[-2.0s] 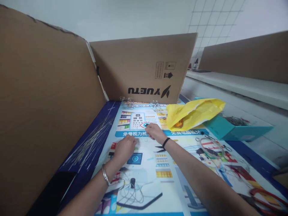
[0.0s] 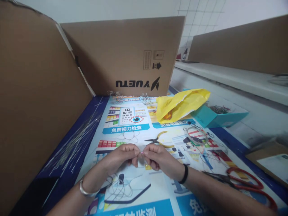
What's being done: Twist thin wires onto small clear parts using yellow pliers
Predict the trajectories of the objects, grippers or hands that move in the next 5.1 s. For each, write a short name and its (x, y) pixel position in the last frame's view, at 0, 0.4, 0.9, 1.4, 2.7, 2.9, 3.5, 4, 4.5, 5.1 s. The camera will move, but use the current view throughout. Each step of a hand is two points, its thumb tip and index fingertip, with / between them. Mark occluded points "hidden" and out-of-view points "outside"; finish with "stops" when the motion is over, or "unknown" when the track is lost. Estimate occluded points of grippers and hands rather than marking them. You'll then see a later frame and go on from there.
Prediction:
left hand: (139, 151)/(139, 158) (140, 152)/(138, 158) (141, 151)/(141, 156) (140, 153)/(141, 158) (142, 149)/(141, 156) (142, 150)/(141, 158) (138, 144)/(137, 149) (139, 146)/(138, 153) (141, 149)/(140, 155) (140, 148)/(138, 153)
right hand: (145, 151)/(146, 157) (145, 151)/(147, 156) (145, 153)/(146, 155) (145, 155)/(145, 157) (144, 152)/(146, 155) (145, 152)/(147, 155) (143, 156)/(143, 153) (144, 153)/(145, 155) (146, 150)/(148, 154) (147, 152)/(148, 156)

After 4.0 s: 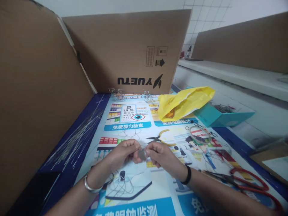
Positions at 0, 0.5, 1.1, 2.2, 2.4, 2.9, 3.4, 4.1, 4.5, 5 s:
small clear part with thin wire: (143, 154) (144, 152) (144, 150) (143, 148) (143, 147) (144, 151) stops
left hand: (141, 144)/(140, 151) (143, 147)/(142, 153) (142, 146)/(139, 151) (137, 148)/(137, 149) (139, 149)/(138, 147) (143, 158)/(143, 150) (139, 158)/(140, 151) (141, 158)/(139, 158) (141, 160)/(140, 157) (143, 161)/(141, 153)
right hand: (146, 151)/(147, 153) (147, 148)/(150, 152) (148, 150)/(150, 154) (150, 146)/(152, 151) (151, 146)/(150, 148) (147, 158)/(145, 147) (150, 154)/(147, 148) (150, 153)/(145, 149) (146, 158)/(144, 147) (147, 156)/(145, 149)

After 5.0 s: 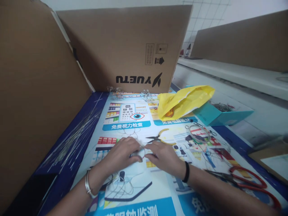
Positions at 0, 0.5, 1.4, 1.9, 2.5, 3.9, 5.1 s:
small clear part with thin wire: (142, 152) (143, 152) (139, 154) (141, 152) (139, 150) (126, 168) (127, 182)
left hand: (143, 161)/(141, 153) (144, 160)/(144, 152) (137, 161)/(140, 150) (139, 159)/(139, 154) (134, 151)/(137, 146) (109, 180)/(114, 179) (115, 182)/(119, 186)
right hand: (146, 156)/(145, 148) (148, 154)/(145, 150) (145, 156)/(143, 148) (145, 157)/(143, 148) (151, 150)/(148, 150) (145, 162)/(143, 163) (137, 197)/(142, 194)

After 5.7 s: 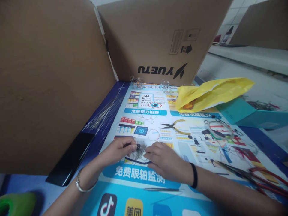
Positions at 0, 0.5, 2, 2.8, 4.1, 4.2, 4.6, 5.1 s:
small clear part with thin wire: (140, 148) (155, 139) (147, 124) (149, 129) (150, 132) stops
yellow-handled pliers: (175, 126) (175, 126) (175, 127) (163, 134) (163, 136) stops
left hand: (137, 146)/(134, 152) (152, 139)/(151, 143) (143, 119)/(143, 123) (145, 121)/(145, 126) (148, 123)/(148, 129) (148, 123)/(148, 129) (149, 125)/(148, 131) (149, 126)/(149, 130)
right hand: (149, 166)/(144, 159) (154, 147)/(157, 154) (178, 132)/(172, 126) (161, 139)/(163, 130) (162, 140)/(164, 131) stops

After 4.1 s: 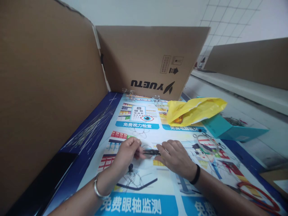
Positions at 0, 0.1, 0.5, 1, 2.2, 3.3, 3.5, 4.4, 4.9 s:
right hand: (156, 157)/(158, 147) (156, 157)/(157, 147) (156, 157)/(157, 147) (157, 157)/(156, 148) (155, 159)/(160, 154) (156, 157)/(156, 147) (156, 160)/(154, 150) stops

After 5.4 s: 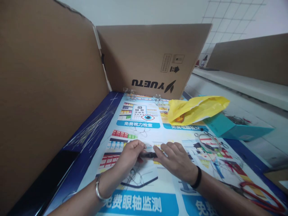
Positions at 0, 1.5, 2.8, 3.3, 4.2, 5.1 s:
small clear part with thin wire: (147, 149) (149, 147) (151, 152) (146, 143) (145, 145) (146, 147)
yellow-handled pliers: (153, 155) (156, 154) (155, 160) (159, 147) (158, 149) (159, 150)
left hand: (146, 144)/(145, 150) (146, 142)/(148, 145) (150, 154)/(153, 159) (143, 142)/(147, 141) (144, 143)/(145, 141) (145, 145)/(144, 149)
right hand: (157, 158)/(154, 149) (155, 160)/(155, 153) (154, 164)/(156, 158) (158, 151)/(158, 146) (157, 153)/(156, 149) (157, 153)/(156, 150)

